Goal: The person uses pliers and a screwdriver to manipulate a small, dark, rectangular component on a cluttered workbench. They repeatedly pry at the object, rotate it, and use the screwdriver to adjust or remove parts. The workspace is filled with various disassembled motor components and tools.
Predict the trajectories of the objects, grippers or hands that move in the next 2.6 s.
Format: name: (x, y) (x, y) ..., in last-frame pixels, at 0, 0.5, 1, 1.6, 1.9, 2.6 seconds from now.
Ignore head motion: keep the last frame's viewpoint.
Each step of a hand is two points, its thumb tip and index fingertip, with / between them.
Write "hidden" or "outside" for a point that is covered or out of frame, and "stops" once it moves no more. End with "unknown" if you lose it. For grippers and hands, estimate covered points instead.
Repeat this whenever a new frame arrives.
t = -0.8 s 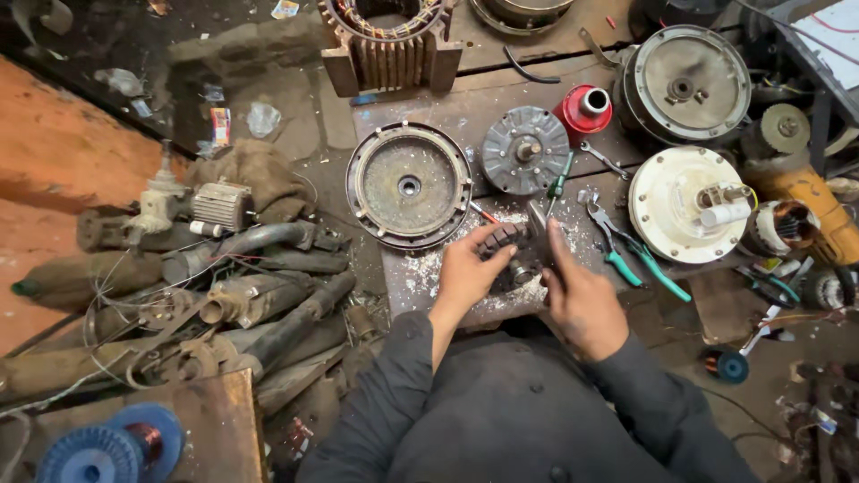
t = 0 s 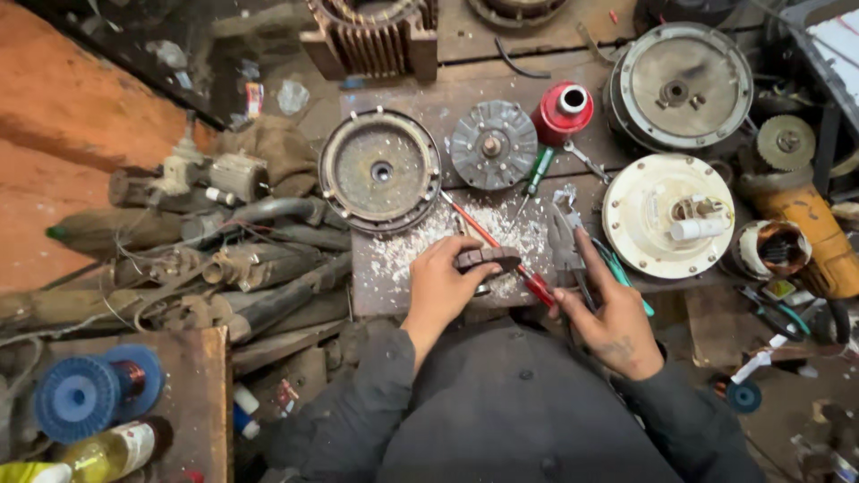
dark slotted fan stator core: (486, 260) (488, 279) (489, 281) (486, 277) (457, 280) (441, 266)
flat dark metal file: (573, 255) (517, 263) (518, 264) (546, 260) (573, 266) (538, 291)
left hand: (496, 266)/(475, 244) (500, 276)/(481, 272) (500, 280)/(482, 274) (495, 279)/(482, 263) (435, 267)/(428, 251) (382, 261)/(421, 236)
right hand: (563, 297)/(580, 231) (535, 293)/(523, 231) (530, 302)/(524, 237) (546, 288)/(544, 232) (571, 290)/(581, 236) (557, 308)/(543, 282)

